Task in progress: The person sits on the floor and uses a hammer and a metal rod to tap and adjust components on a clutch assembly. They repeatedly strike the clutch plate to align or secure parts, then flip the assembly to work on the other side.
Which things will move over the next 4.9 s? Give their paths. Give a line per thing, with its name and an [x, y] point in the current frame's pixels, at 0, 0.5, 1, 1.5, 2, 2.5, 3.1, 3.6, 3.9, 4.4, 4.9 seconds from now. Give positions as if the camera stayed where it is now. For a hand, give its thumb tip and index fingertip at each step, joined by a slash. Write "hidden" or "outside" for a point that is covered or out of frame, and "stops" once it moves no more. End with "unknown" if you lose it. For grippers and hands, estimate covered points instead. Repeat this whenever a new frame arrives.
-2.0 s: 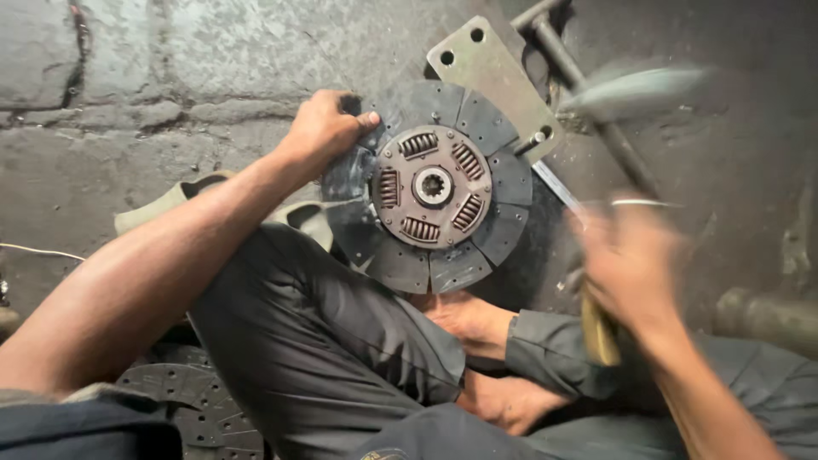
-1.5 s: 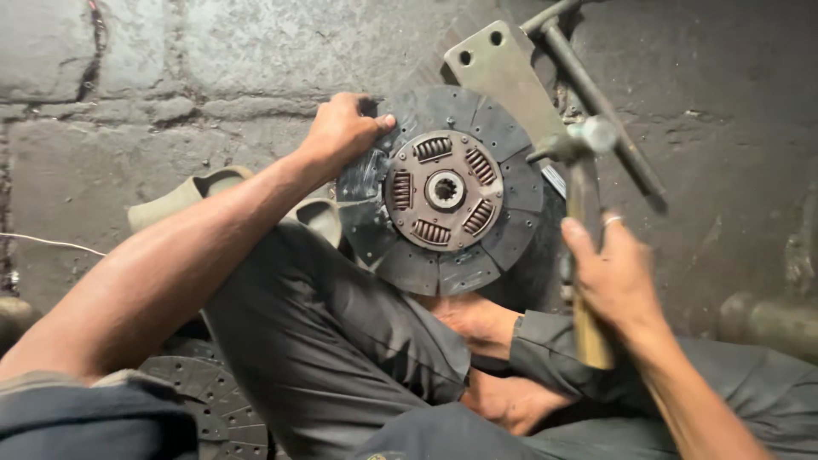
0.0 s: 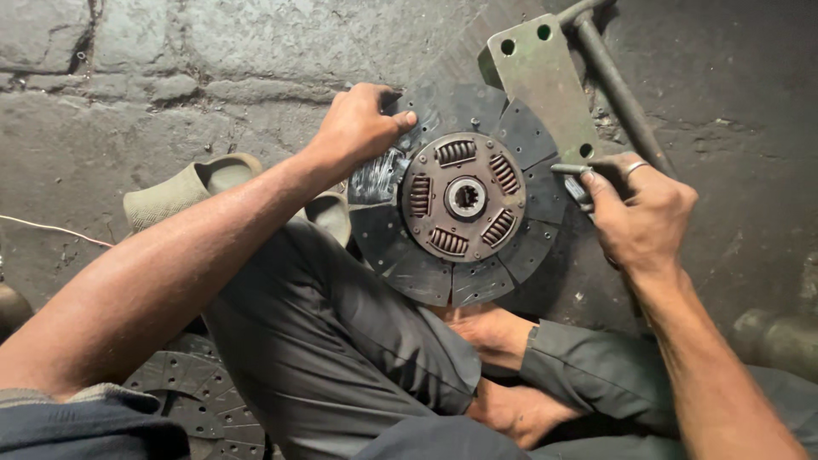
round clutch disc with springs: [464, 195] [476, 204] [467, 205] [451, 199] [445, 178] [444, 158] [432, 144] [427, 150] [424, 145] [426, 133] [396, 112]
wooden-handled hammer: [629, 249] [629, 249] [629, 249] [617, 211] [652, 220] [614, 199] [603, 190] [615, 189] [602, 160] [538, 131] [538, 131]
short metal punch rod: [571, 169] [613, 174] [576, 176] [540, 115] stops
rectangular metal block with corner holes: [544, 93] [544, 93] [544, 93] [544, 93] [544, 93] [544, 93] [544, 93] [544, 93] [544, 93] [510, 32] outside
left hand: [415, 115]/[394, 101] [427, 122]/[405, 113] [419, 127]/[398, 118] [400, 121]/[380, 116] [389, 99]/[369, 92] [383, 76]/[365, 75] [375, 67]/[358, 66] [372, 66]/[357, 54] [370, 56]/[360, 41] [368, 32]/[367, 24] [329, 25]/[335, 35]
right hand: [591, 171]/[598, 160] [646, 170]/[653, 159] [600, 181]/[607, 170] [587, 206]/[615, 178] [640, 224]/[633, 224] [591, 203]/[604, 201] [511, 215]/[507, 222] [609, 178]/[606, 197] [597, 130]/[620, 123] [574, 23]/[553, 12] outside

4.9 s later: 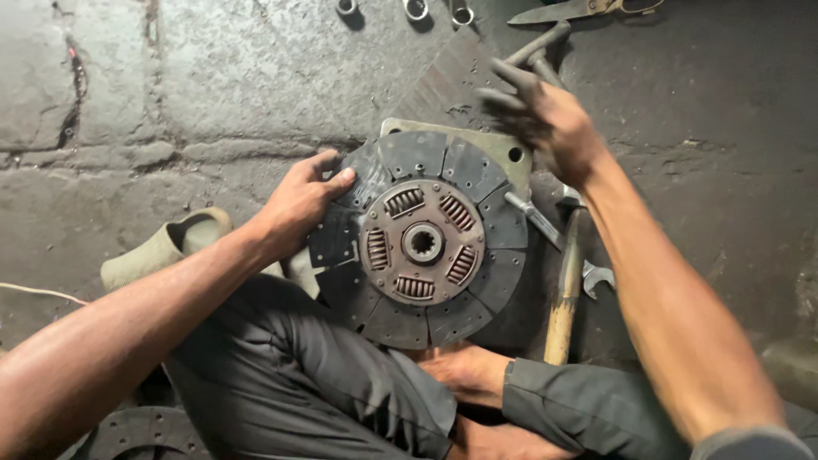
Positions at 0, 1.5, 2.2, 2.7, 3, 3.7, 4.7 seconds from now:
round clutch disc with springs: [422, 241] [401, 201] [400, 206] [406, 203] [410, 206] [406, 203] [391, 199]
wooden-handled hammer: [567, 275] [519, 239] [532, 238] [739, 353] [525, 261] [618, 204] [618, 204]
short metal punch rod: [520, 204] [520, 204] [520, 204] [520, 204] [520, 204] [520, 204] [548, 234]
left hand: [355, 169]/[360, 170] [331, 133]/[322, 122] [328, 134]/[319, 120] [338, 135]/[324, 120] [342, 140]/[331, 124] [341, 133]/[329, 121] [341, 127]/[342, 114]
right hand: [528, 84]/[501, 72] [507, 207]/[511, 220] [505, 210]/[515, 220] [680, 234]/[627, 265] [512, 229]/[509, 259] [524, 187]/[548, 154] [562, 223]/[536, 218]

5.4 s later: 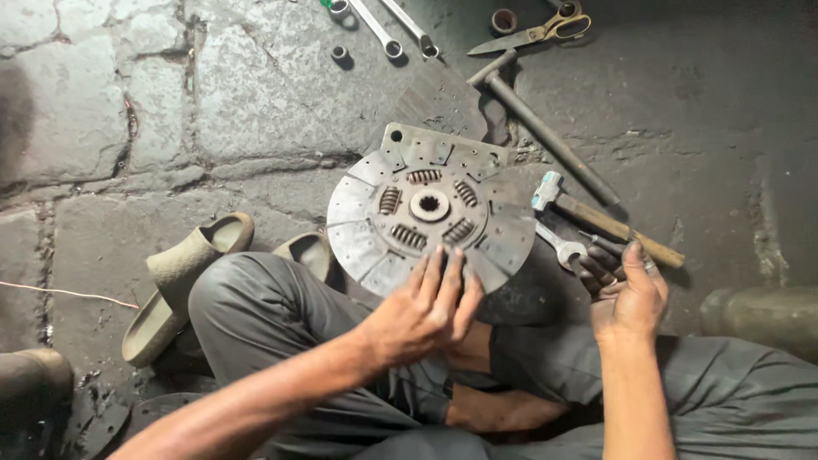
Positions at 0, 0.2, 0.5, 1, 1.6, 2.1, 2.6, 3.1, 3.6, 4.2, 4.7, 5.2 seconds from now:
round clutch disc with springs: [429, 217] [428, 220] [424, 223] [417, 237] [410, 231] [411, 227] [416, 232] [407, 222] [400, 216] [394, 221] stops
wooden-handled hammer: [605, 222] [605, 222] [605, 222] [605, 222] [605, 222] [605, 222] [605, 222] [605, 222] [605, 222] [605, 222] [605, 222] [573, 209]
short metal punch rod: [610, 248] [602, 246] [588, 245] [568, 243] [513, 185] [483, 159] [493, 169] [477, 162] [464, 152] [445, 137] [441, 136] [453, 149]
left hand: [454, 298]/[464, 262] [447, 313]/[458, 275] [432, 319]/[447, 279] [423, 331]/[436, 293] [426, 318]/[435, 282] [443, 309]/[449, 274] [432, 317]/[441, 281] [419, 306]/[433, 270] [409, 297]/[423, 261] [406, 249]/[407, 232] [450, 164]/[447, 109] [454, 169]/[461, 150]
right hand: [636, 245]/[620, 243] [630, 246]/[619, 247] [615, 243]/[608, 249] [590, 243]/[586, 250] [522, 190]/[526, 183] [501, 166]/[506, 158] [511, 178]/[518, 172] [492, 169]/[498, 162] [480, 162]/[483, 151] [456, 148]/[459, 139] [457, 149]/[458, 122] [554, 201]/[568, 173]

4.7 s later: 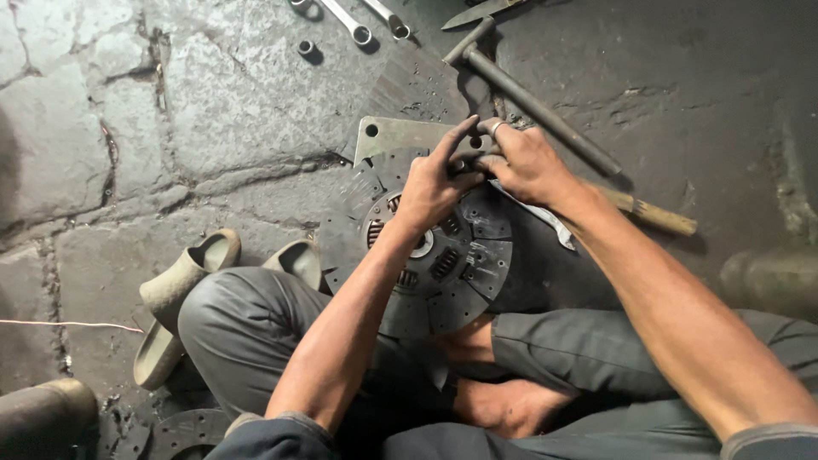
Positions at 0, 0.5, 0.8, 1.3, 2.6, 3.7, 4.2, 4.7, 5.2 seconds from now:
round clutch disc with springs: [417, 243] [417, 243] [417, 243] [417, 243] [419, 228] [392, 199] stops
wooden-handled hammer: [616, 199] [614, 205] [614, 203] [562, 221] [526, 202] [493, 170] [518, 175] [583, 103] [635, 131]
short metal punch rod: [470, 156] [474, 169] [486, 173] [481, 159] hidden [431, 101] [439, 111] stops
rectangular metal block with corner holes: [421, 149] [421, 149] [421, 149] [421, 149] [428, 139] [374, 102] stops
left hand: [480, 180]/[471, 118] [486, 185]/[492, 162] [486, 184]/[490, 164] [482, 176]/[484, 155] [403, 136]/[393, 103] [421, 133]/[421, 91] [435, 128]/[437, 98] [433, 129]/[435, 99] [425, 129]/[430, 97]
right hand: [486, 160]/[484, 128] [600, 200]/[614, 167] [590, 209]/[603, 180] [535, 185]/[552, 192] [513, 172]/[510, 172] [477, 134]/[473, 134] [485, 143]/[510, 137] [483, 118]/[507, 103] [483, 112]/[499, 135]

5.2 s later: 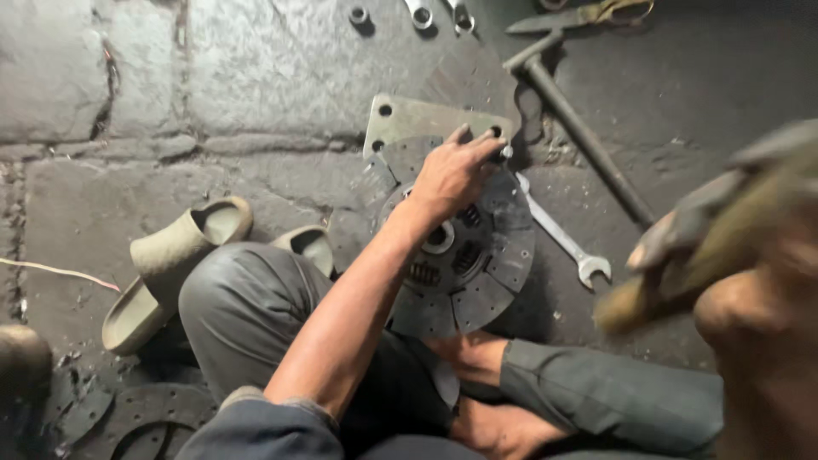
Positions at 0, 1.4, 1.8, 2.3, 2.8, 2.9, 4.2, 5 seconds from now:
round clutch disc with springs: [436, 238] [432, 238] [426, 237] [422, 237] [415, 232] [414, 230] [397, 212] [396, 209]
wooden-handled hammer: [722, 243] [613, 300] [543, 275] [542, 272] [535, 262] [533, 260] [520, 243] [511, 240]
short metal punch rod: [504, 153] [505, 155] [502, 160] [503, 158] [493, 145] [493, 144] hidden [475, 128]
left hand: [483, 170]/[497, 140] [506, 172]/[504, 152] [503, 173]/[510, 149] [508, 172]/[508, 147] [505, 155]/[498, 131] [503, 156]/[502, 132] [495, 127]/[450, 136] [478, 133]/[473, 121]
right hand: [591, 203]/[592, 223] [601, 250]/[593, 273] [529, 249]/[529, 239] [528, 251]/[530, 233] [524, 240]/[525, 222] [523, 239]/[525, 223] [513, 223]/[512, 205] [502, 219]/[502, 202]

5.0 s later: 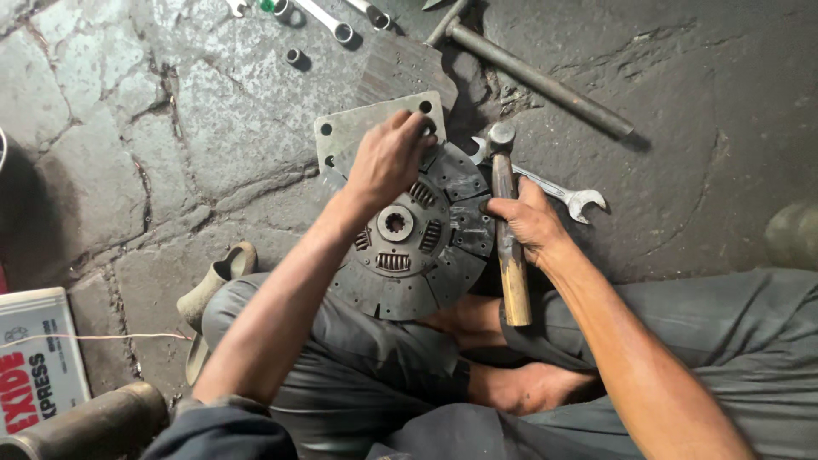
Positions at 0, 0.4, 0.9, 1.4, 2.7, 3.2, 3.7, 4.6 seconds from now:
round clutch disc with springs: [396, 226] [398, 225] [404, 225] [405, 222] [249, 257] [263, 240] [264, 220] [272, 206]
wooden-handled hammer: [507, 222] [502, 220] [501, 220] [494, 227] [319, 267] [339, 255] [346, 218] [381, 219]
short metal punch rod: [426, 133] [405, 136] [436, 140] [388, 135] [184, 255] [186, 230] [201, 222] hidden
left hand: [429, 136]/[421, 128] [410, 137]/[401, 129] [428, 142]/[428, 129] [376, 131]/[373, 127] [187, 266]/[190, 239] [244, 238]/[225, 219] [250, 221]/[239, 202] [279, 217]/[258, 190]
right hand: [488, 206]/[489, 188] [483, 202]/[491, 186] [482, 196]/[489, 182] [470, 212]/[485, 180] [294, 224]/[292, 247] [316, 214]/[317, 239] [308, 176]/[315, 173] [336, 177]/[355, 184]

